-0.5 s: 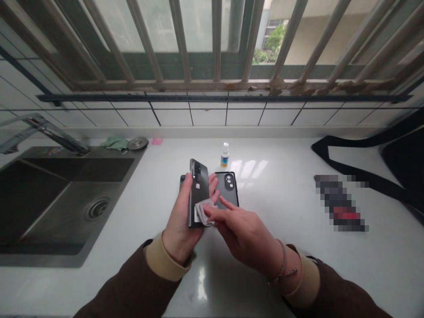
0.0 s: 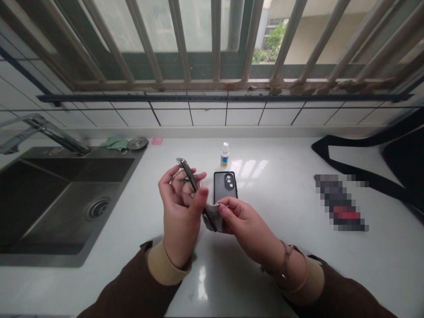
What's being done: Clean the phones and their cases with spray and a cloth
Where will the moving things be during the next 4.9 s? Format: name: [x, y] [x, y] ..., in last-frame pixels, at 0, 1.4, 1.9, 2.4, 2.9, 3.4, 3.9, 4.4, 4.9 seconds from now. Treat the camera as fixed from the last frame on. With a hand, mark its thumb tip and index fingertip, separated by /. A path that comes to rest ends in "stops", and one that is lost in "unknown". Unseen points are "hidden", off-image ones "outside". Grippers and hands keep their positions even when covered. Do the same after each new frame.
black phone with barcode sticker: [197, 194] [220, 206] [230, 199] [230, 196] [228, 197] stops
gray cleaning cloth: [213, 216] [227, 209] [234, 196] [234, 194] [232, 194] [249, 171] [245, 167] stops
left hand: [206, 186]/[181, 171] [230, 209]/[208, 175] [240, 213]/[221, 177] [235, 226]/[228, 185] [233, 223]/[226, 186] [232, 224]/[224, 186] [234, 213]/[222, 185] [228, 199]/[219, 185] [215, 184]/[213, 178]
right hand: [216, 205]/[214, 212] [231, 189]/[228, 196] [238, 181]/[233, 187] [236, 180]/[232, 185] [239, 182]/[234, 184] [253, 164]/[249, 169] [252, 163]/[251, 160] [237, 185]/[231, 186] [233, 184]/[226, 180]

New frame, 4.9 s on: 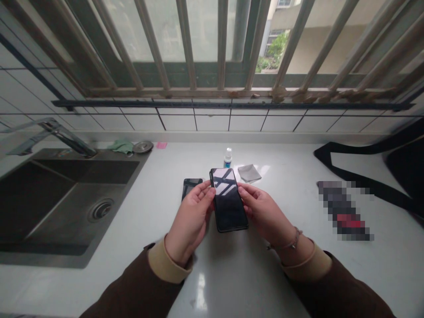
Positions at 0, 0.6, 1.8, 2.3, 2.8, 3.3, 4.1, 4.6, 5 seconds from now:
black phone with barcode sticker: [229, 200] [228, 206] [233, 226] [220, 193] [218, 190] [231, 207] [234, 203] [236, 193] [236, 193]
black phone case: [229, 201] [227, 206] [232, 226] [220, 194] [217, 191] [229, 207] [234, 204] hidden hidden
pink phone with black screen: [191, 189] [191, 189] [191, 189] [191, 189] [191, 189] [191, 189] [195, 197] [226, 204] [227, 224]
clear phone case: hidden hidden hidden hidden hidden hidden [196, 197] [227, 204] [228, 224]
left hand: [218, 188]/[216, 182] [218, 187]/[223, 194] [218, 188]/[218, 204] [191, 174]/[196, 183] [186, 173]/[191, 182] [209, 184]/[204, 177] [204, 198]/[193, 183] [233, 210]/[225, 187] [214, 182]/[225, 188]
right hand: [236, 188]/[229, 185] [238, 188]/[232, 192] [240, 190]/[235, 209] [242, 185]/[239, 205] [229, 200]/[230, 196] [236, 191]/[230, 195] [241, 194]/[242, 190] [231, 192]/[231, 203] [233, 196]/[229, 207]

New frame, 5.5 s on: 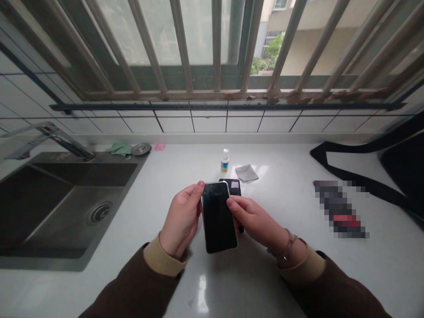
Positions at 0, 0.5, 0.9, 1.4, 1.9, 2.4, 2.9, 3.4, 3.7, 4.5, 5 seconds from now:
black phone with barcode sticker: [233, 195] [233, 195] [233, 195] [233, 195] [233, 195] [230, 204] [230, 204] [232, 199] stops
pink phone with black screen: [219, 217] [208, 200] [213, 196] [215, 193] [199, 199] [200, 204] [199, 205] [198, 196] stops
clear phone case: [220, 217] [208, 200] [213, 197] [215, 194] [200, 199] hidden hidden hidden hidden hidden hidden
left hand: [208, 181]/[214, 190] [190, 175]/[195, 182] [192, 175]/[196, 183] [198, 178]/[198, 176] [211, 193]/[185, 172] [208, 200]/[188, 176] [207, 200]/[193, 188] [209, 193]/[198, 184] [220, 202]/[213, 227] [214, 202]/[207, 223] [216, 201]/[208, 224]
right hand: [224, 202]/[227, 217] [219, 212]/[221, 222] [214, 228]/[218, 206] [214, 222]/[218, 202] [221, 208]/[222, 199] [221, 215]/[221, 197] [226, 217]/[225, 199] [228, 210]/[221, 209] [226, 213]/[222, 217] [218, 212]/[215, 210] [218, 213]/[217, 212]

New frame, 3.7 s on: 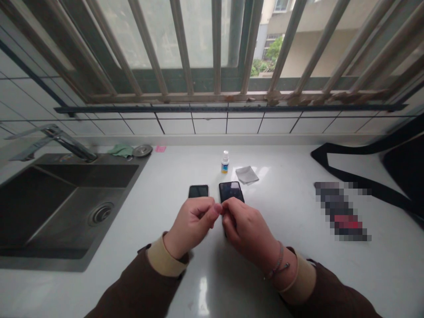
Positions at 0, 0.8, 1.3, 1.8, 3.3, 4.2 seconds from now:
black phone with barcode sticker: [232, 201] [232, 201] [232, 201] [232, 201] [232, 201] [235, 211]
left hand: [220, 204]/[212, 228] [214, 203]/[207, 225] [215, 203]/[208, 226] [215, 204]/[206, 227] [204, 190]/[198, 215] [210, 192]/[201, 211]
right hand: [226, 214]/[222, 219] [218, 214]/[215, 212] [218, 215]/[217, 214] [218, 214]/[217, 213] [250, 167]/[248, 170] [223, 195]/[226, 189]

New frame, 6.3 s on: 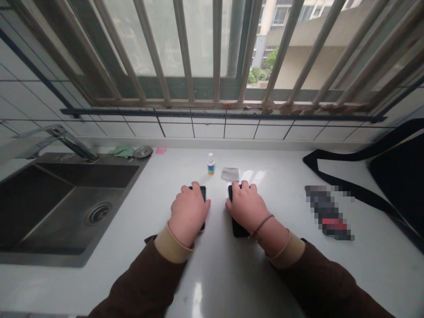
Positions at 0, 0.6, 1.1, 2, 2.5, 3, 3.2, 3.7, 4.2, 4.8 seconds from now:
pink phone with black screen: [197, 207] [222, 203] [226, 201] [217, 200] [206, 198] [204, 196] [203, 196] [206, 210] [213, 194] [217, 207]
clear phone case: hidden [221, 204] [225, 200] [216, 200] [208, 196] [206, 195] [204, 196] [206, 209] [212, 193] [206, 193]
left hand: [207, 200]/[196, 190] [225, 193]/[220, 190] [212, 198]/[218, 203] [201, 195]/[210, 198] [191, 176]/[202, 185] [190, 178]/[200, 189] [190, 176]/[199, 191] [183, 180]/[213, 184] [214, 198]/[215, 185] [206, 191]/[207, 181]

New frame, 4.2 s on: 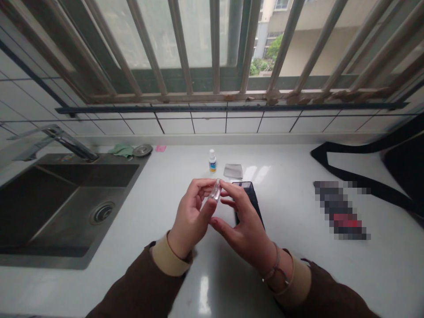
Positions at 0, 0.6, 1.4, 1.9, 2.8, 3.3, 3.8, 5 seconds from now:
pink phone with black screen: [215, 196] [220, 209] [224, 224] [221, 223] [233, 200] [219, 200] [228, 206] hidden
clear phone case: [213, 193] [207, 193] [201, 212] [199, 211] [197, 202] [197, 202] [200, 209] [193, 205]
left hand: [216, 200]/[217, 184] [208, 192]/[208, 180] [205, 197]/[200, 187] [202, 197]/[195, 183] [232, 208]/[235, 185] [215, 186]/[230, 186] [212, 190]/[210, 182] [200, 200]/[192, 194]
right hand: [211, 221]/[220, 184] [222, 218]/[232, 188] [223, 211]/[226, 187] [220, 208]/[225, 187] [230, 200]/[241, 178] [230, 190]/[236, 177] [221, 195]/[231, 181] unknown

